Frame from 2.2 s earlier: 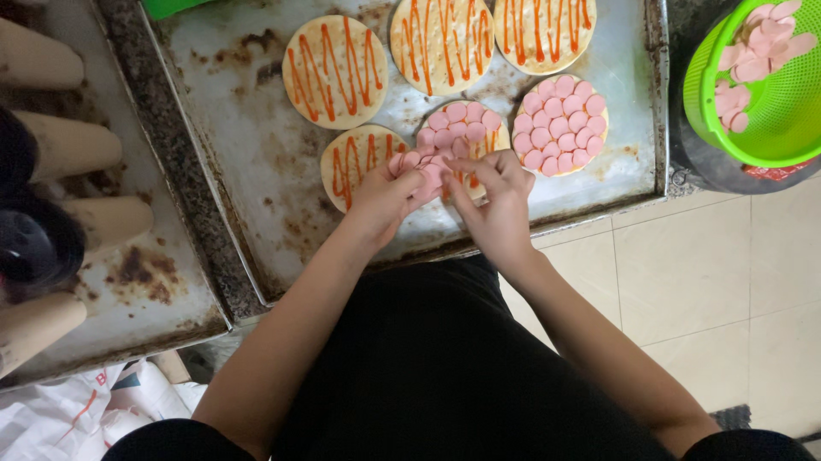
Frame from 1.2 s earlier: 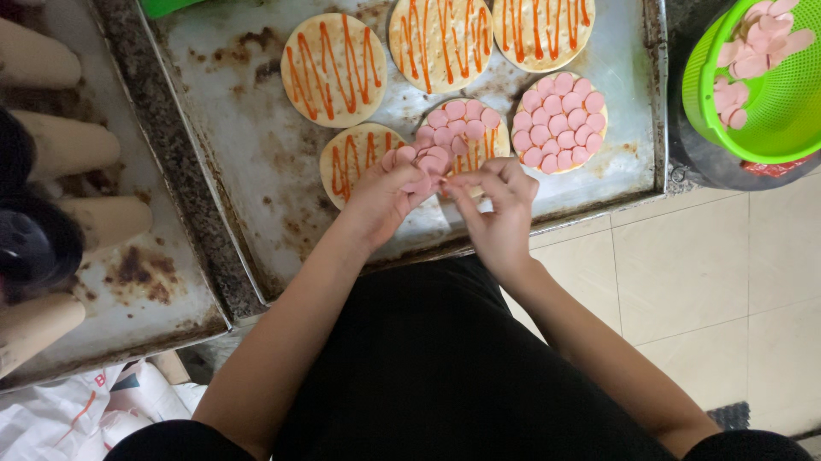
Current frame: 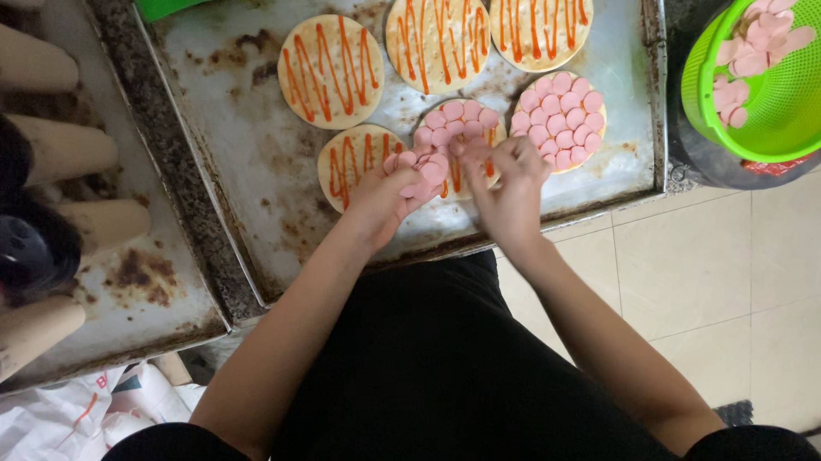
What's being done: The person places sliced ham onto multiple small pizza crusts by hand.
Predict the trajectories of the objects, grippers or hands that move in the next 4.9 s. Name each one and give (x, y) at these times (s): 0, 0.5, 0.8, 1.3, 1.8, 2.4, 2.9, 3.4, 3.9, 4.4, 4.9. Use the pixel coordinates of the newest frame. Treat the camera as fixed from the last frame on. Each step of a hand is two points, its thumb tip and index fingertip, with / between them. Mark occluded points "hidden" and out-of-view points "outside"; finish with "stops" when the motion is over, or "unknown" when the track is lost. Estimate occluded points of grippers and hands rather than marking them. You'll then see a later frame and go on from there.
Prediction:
round pink ham slice: hidden (423, 179) (433, 182) (490, 138) (490, 135) stops
right hand: (464, 162)/(470, 156) (425, 194)/(434, 173) (435, 192)/(442, 182) (494, 139)/(509, 137) (495, 149)/(498, 138) (492, 167)/(495, 138) (489, 165)/(496, 137) (477, 174)/(476, 144) (476, 173)/(480, 143) (458, 176)/(458, 143) (459, 146)/(470, 140)

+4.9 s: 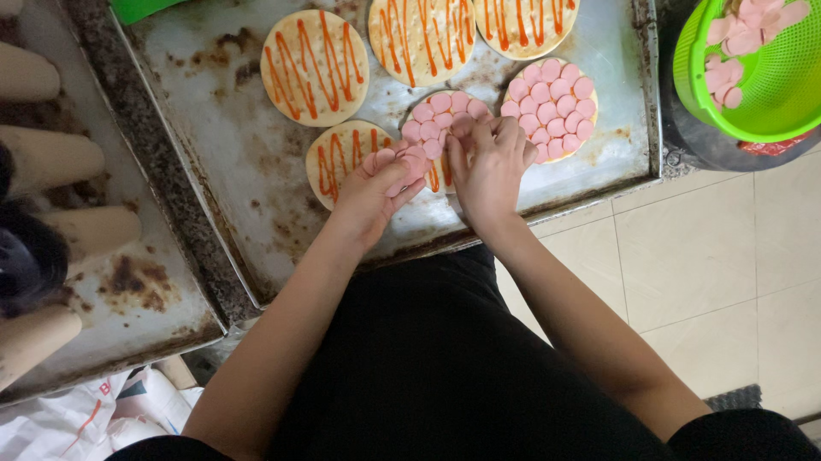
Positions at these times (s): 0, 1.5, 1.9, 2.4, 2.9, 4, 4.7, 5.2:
handful of ham slices: (399, 165) (431, 144) (426, 146) (416, 160) (414, 160) (410, 187) (389, 180) (389, 180)
round pink ham slice: hidden hidden hidden hidden hidden (418, 178) (443, 165) (451, 149)
left hand: (404, 165)/(404, 149) (426, 148)/(438, 126) (424, 150)/(435, 132) (416, 164)/(429, 145) (417, 157)/(425, 146) (418, 188)/(429, 176) (392, 184)/(396, 164) (394, 182)/(400, 162)
right hand: (451, 139)/(462, 132) (453, 148)/(456, 137) (455, 150)/(455, 135) (453, 153)/(452, 143) (462, 149)/(457, 133) (428, 183)/(436, 172) (454, 166)/(461, 172) (453, 150)/(469, 148)

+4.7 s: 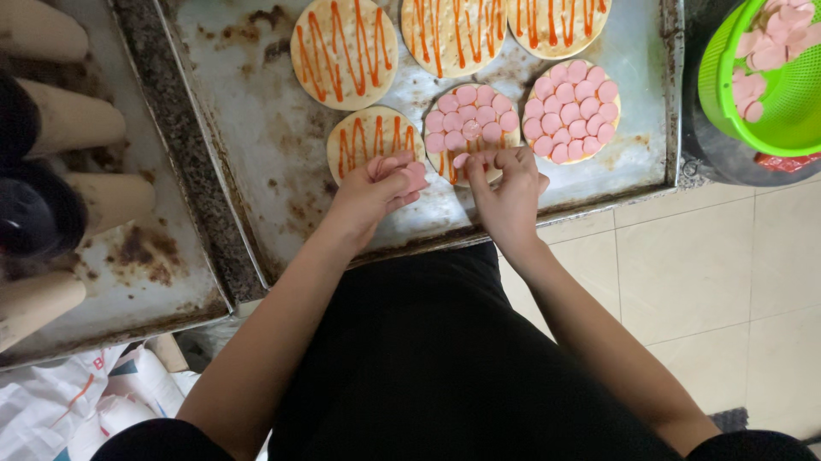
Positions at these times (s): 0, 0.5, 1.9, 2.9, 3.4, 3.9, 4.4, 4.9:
handful of ham slices: (403, 173) (402, 173) (408, 168) (413, 170) (416, 169) (412, 167) (408, 163) (396, 154)
round pink ham slice: (460, 160) (467, 144) (465, 126) stops
left hand: (406, 176)/(410, 157) (408, 175)/(413, 156) (412, 171)/(418, 155) (416, 173)/(424, 155) (417, 170)/(424, 155) (414, 176)/(424, 145) (417, 163)/(418, 146) (399, 155)/(400, 136)
right hand: (470, 162)/(476, 169) (469, 147)/(485, 145) (471, 144)/(477, 132) (475, 162)/(476, 151) (477, 159)/(475, 146) (430, 180)/(436, 155) (432, 187)/(437, 173) (445, 158)/(458, 151)

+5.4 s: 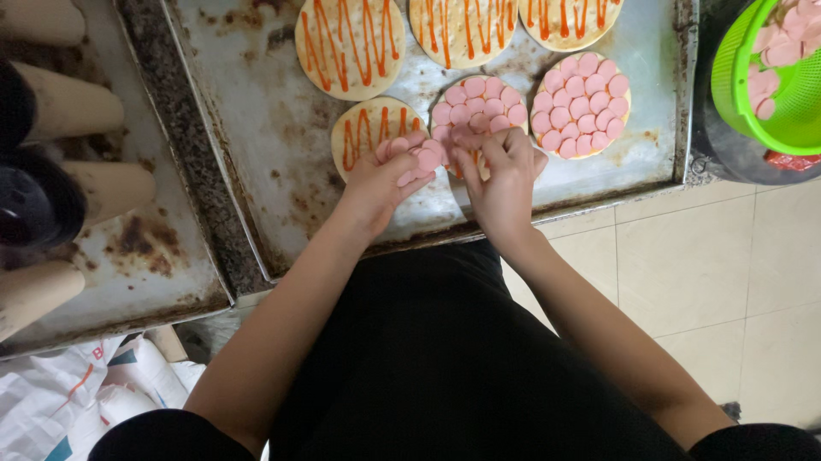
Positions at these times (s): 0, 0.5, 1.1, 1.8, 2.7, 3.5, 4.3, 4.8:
round pink ham slice: hidden (442, 170) (464, 153) hidden (461, 153) stops
round pink ham slice: hidden hidden hidden (445, 157) (473, 169) (479, 153) stops
round pink ham slice: hidden hidden hidden hidden hidden hidden (470, 169) (494, 145)
left hand: (415, 157)/(420, 140) (424, 161)/(427, 141) (412, 160)/(415, 145) (421, 166)/(432, 143) (425, 168)/(430, 149) (428, 165)/(434, 146) stops
right hand: (454, 156)/(462, 145) (441, 176)/(450, 164) (466, 155)/(480, 153) (452, 173)/(458, 156) (475, 178)/(479, 172) (477, 153)/(491, 153) (472, 170)/(476, 168) (488, 145)/(501, 145)

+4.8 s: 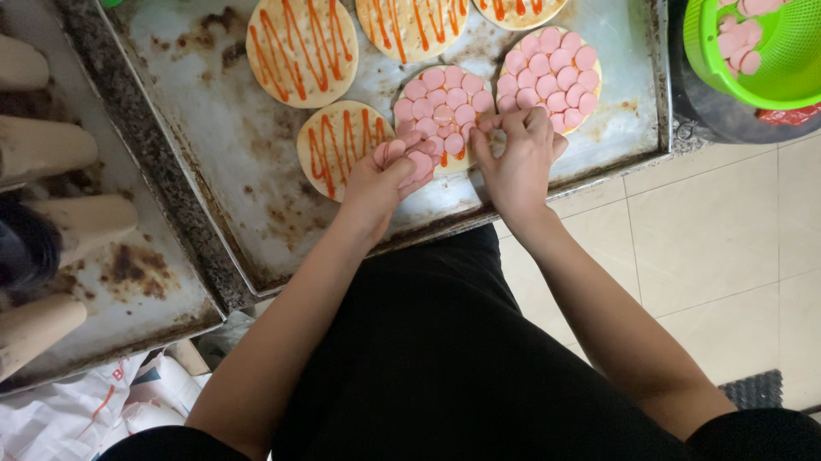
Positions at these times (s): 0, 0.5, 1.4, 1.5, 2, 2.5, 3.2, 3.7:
handful of ham slices: (408, 159) (412, 157) (404, 156) (400, 155) (403, 159) (407, 160) (390, 152) (385, 151)
round pink ham slice: hidden hidden (466, 154) (484, 140) (482, 125) (486, 119) stops
left hand: (413, 162)/(419, 137) (417, 165)/(423, 135) (411, 161)/(412, 133) (411, 159)/(411, 130) (412, 163)/(415, 136) (413, 172)/(424, 137) (394, 153)/(401, 131) (388, 149)/(395, 130)
right hand: (473, 133)/(485, 131) (471, 146)/(477, 139) (458, 164)/(462, 156) (475, 147)/(481, 144) (488, 124)/(502, 120) (424, 180)/(430, 153) (429, 190)/(437, 181) (439, 160)/(454, 157)

